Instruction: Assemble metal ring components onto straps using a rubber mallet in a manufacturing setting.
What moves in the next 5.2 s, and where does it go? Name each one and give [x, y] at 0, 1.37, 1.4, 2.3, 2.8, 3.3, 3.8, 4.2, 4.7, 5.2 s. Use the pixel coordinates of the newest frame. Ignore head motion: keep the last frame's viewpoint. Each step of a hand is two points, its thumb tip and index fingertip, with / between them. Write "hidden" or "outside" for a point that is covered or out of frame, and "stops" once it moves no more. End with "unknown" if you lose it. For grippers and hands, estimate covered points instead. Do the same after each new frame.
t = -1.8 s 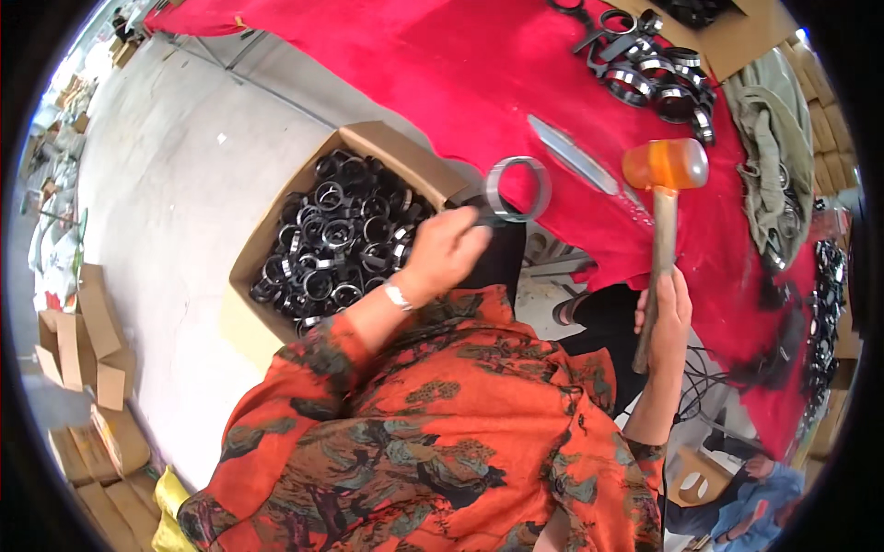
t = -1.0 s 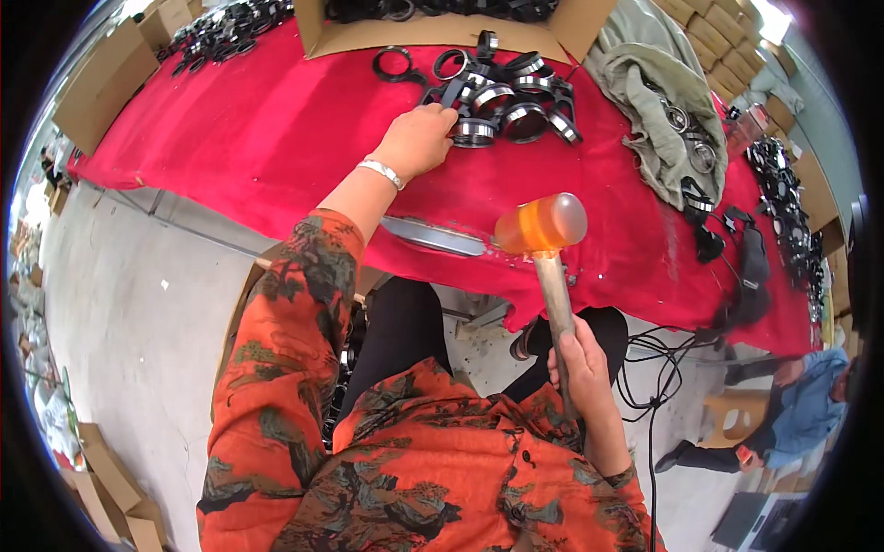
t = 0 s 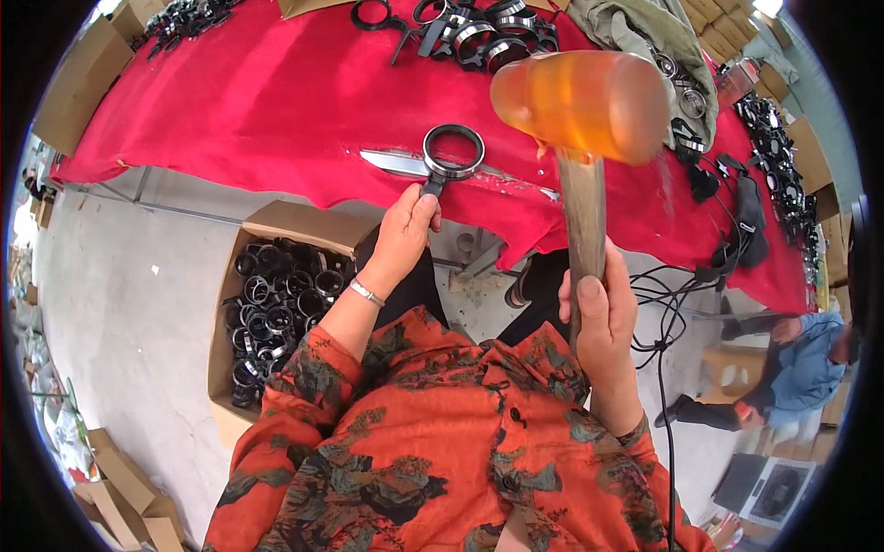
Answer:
orange rubber mallet with wooden handle: [581, 172] [529, 128] [528, 134] [526, 172] [545, 166] [570, 186] [561, 186] [555, 173] [541, 208] [485, 83]
black handled frame with metal ring: [450, 156] [456, 159] [455, 161] [445, 158] [308, 238] hidden hidden hidden hidden hidden
black handled frame with metal ring: hidden hidden hidden hidden hidden [440, 35] [429, 15] [447, 161] stops
left hand: [432, 195]/[435, 210] [435, 199]/[437, 215] [435, 200]/[438, 216] [431, 195]/[435, 212] [307, 272]/[310, 277] [398, 63]/[386, 47] [415, 33]/[401, 25] [419, 190]/[425, 207] [426, 189]/[426, 211] [427, 191]/[426, 214]
right hand: [581, 277]/[582, 233] [559, 191]/[560, 178] [555, 198]/[557, 187] [550, 268]/[552, 232] [573, 234]/[565, 219] [587, 251]/[579, 236] [574, 254]/[568, 236] [574, 253]/[561, 235] [567, 290]/[569, 260] [530, 183]/[542, 151]

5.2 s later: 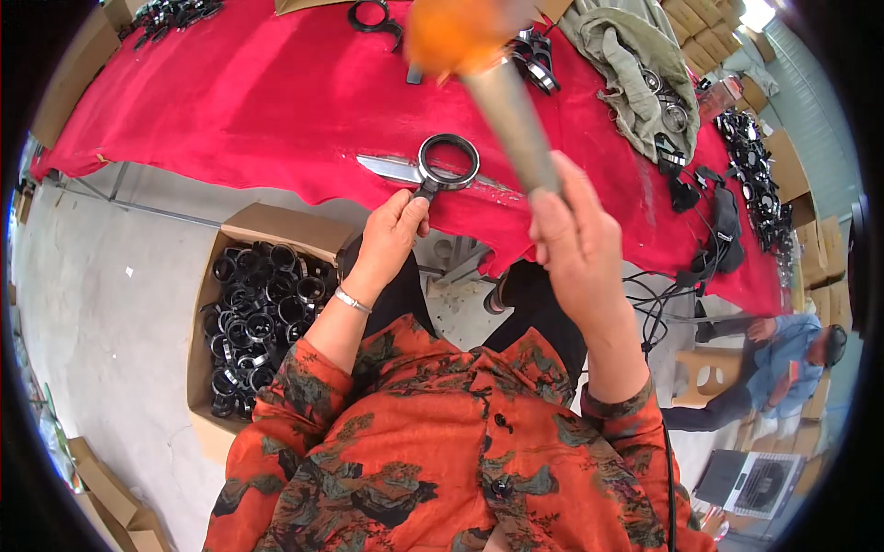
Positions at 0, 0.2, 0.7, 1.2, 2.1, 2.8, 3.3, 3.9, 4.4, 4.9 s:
orange rubber mallet with wooden handle: [497, 97] [493, 126] [542, 151] [543, 210] [570, 189] [542, 199] [537, 196] [530, 223] [483, 122] [476, 88]
black handled frame with metal ring: [446, 166] [448, 166] [442, 167] [443, 164] [236, 264] hidden hidden hidden hidden hidden
black handled frame with metal ring: [428, 41] [428, 41] [428, 41] [428, 41] [428, 41] [385, 36] [398, 135] [445, 161] stops
left hand: [422, 198]/[419, 221] [424, 199]/[422, 220] [419, 198]/[421, 218] [419, 195]/[419, 216] [239, 272]/[240, 278] [374, 40]/[369, 43] [354, 158]/[359, 165] [421, 196]/[427, 212] [426, 203]/[427, 220] [421, 204]/[424, 222]
right hand: [537, 196]/[546, 165] [526, 198]/[528, 183] [565, 221]/[554, 211] [551, 288]/[560, 251] [583, 256]/[570, 254] [548, 267]/[543, 255] [541, 267]/[529, 262] [553, 289]/[552, 261] [524, 185]/[522, 184] [528, 180]/[533, 156]

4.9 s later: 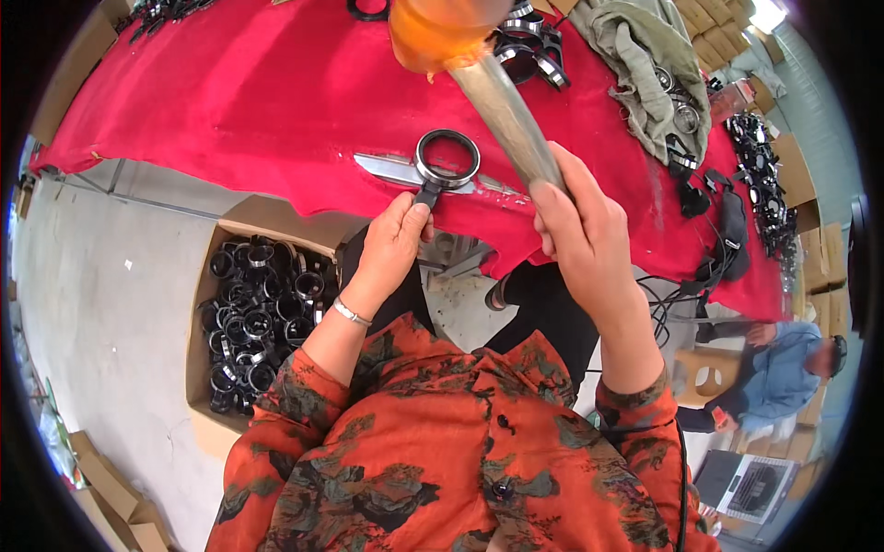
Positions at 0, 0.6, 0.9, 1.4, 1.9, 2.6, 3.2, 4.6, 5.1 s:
orange rubber mallet with wooden handle: [483, 86] [522, 200] [534, 217] [532, 134] [473, 129] [558, 180] [545, 195] [557, 129] [472, 113]
black handled frame with metal ring: [445, 163] [441, 161] [447, 162] [442, 163] [445, 165] [295, 269] hidden hidden hidden
black handled frame with metal ring: [479, 42] [479, 42] [479, 42] [479, 42] [479, 42] [479, 42] [469, 47] [447, 163] [444, 162]
left hand: [422, 204]/[425, 223] [424, 196]/[428, 212] [423, 202]/[425, 218] [420, 207]/[425, 222] [422, 207]/[425, 222] [287, 286]/[280, 285] [448, 62]/[438, 44] [425, 206]/[431, 222] [427, 212]/[430, 227]
right hand: [537, 188]/[542, 161] [561, 279]/[567, 242] [561, 287]/[564, 257] [562, 214]/[558, 197] [526, 195]/[530, 177] [582, 248]/[567, 238] [564, 265]/[552, 246] [570, 228]/[572, 203] [524, 190]/[526, 173]

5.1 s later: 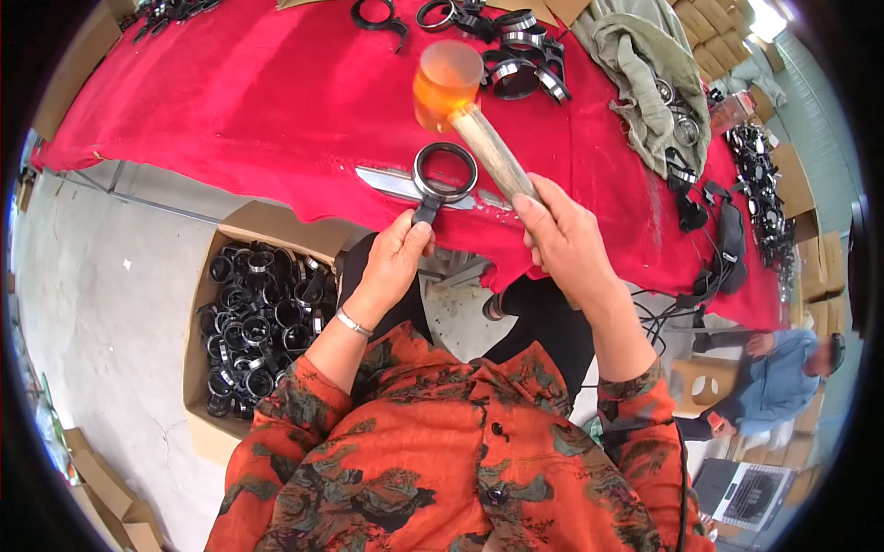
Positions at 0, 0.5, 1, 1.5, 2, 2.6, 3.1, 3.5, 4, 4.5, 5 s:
orange rubber mallet with wooden handle: [472, 127] [488, 146] [521, 244] [531, 186] [474, 138] [583, 199] [571, 220] [569, 224] [570, 226] [580, 203] [598, 206]
black handled frame with metal ring: [443, 175] [443, 175] [443, 174] [437, 178] [437, 177] [284, 293] hidden hidden hidden hidden hidden
black handled frame with metal ring: [514, 79] [514, 79] [514, 79] [514, 79] [514, 79] [514, 79] [511, 76] [535, 40] [528, 12] [450, 185] [449, 181]
left hand: [425, 225]/[429, 240] [425, 220]/[427, 237] [425, 217]/[426, 236] [418, 222]/[421, 240] [421, 223]/[424, 235] [287, 302]/[282, 302] [484, 73]/[478, 54] [489, 57]/[477, 48] [505, 31]/[507, 49] [419, 218]/[421, 233] [423, 218]/[422, 234]
right hand: [523, 206]/[526, 188] [536, 258]/[542, 212] [542, 314]/[549, 282] [559, 265]/[556, 242] [518, 214]/[514, 199] [600, 262]/[584, 267] [582, 288]/[571, 270] [577, 290]/[566, 272] [578, 293]/[562, 281] [593, 293]/[582, 264] [608, 309]/[602, 273]

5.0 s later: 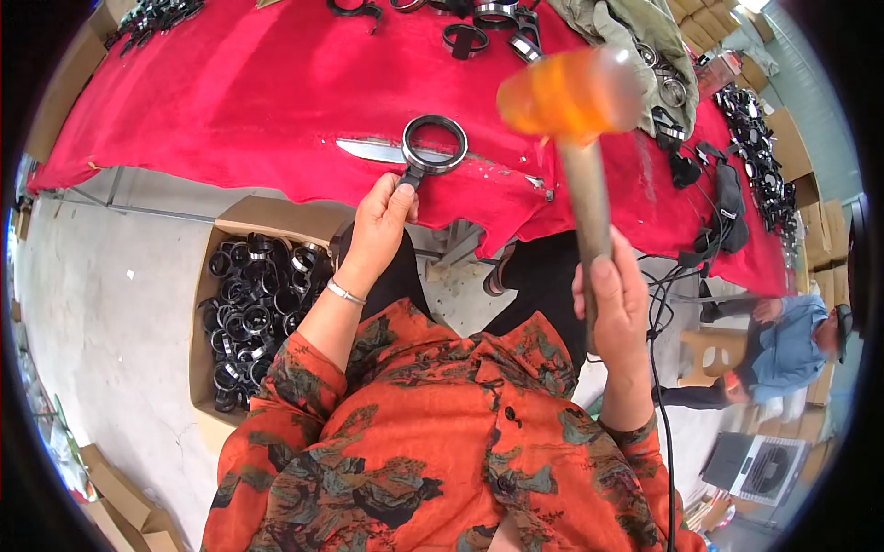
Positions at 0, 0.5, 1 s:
orange rubber mallet with wooden handle: [580, 155] [522, 87] [452, 110]
right hand: [601, 258]/[592, 224] [535, 182]/[538, 165] [510, 171]/[512, 151]

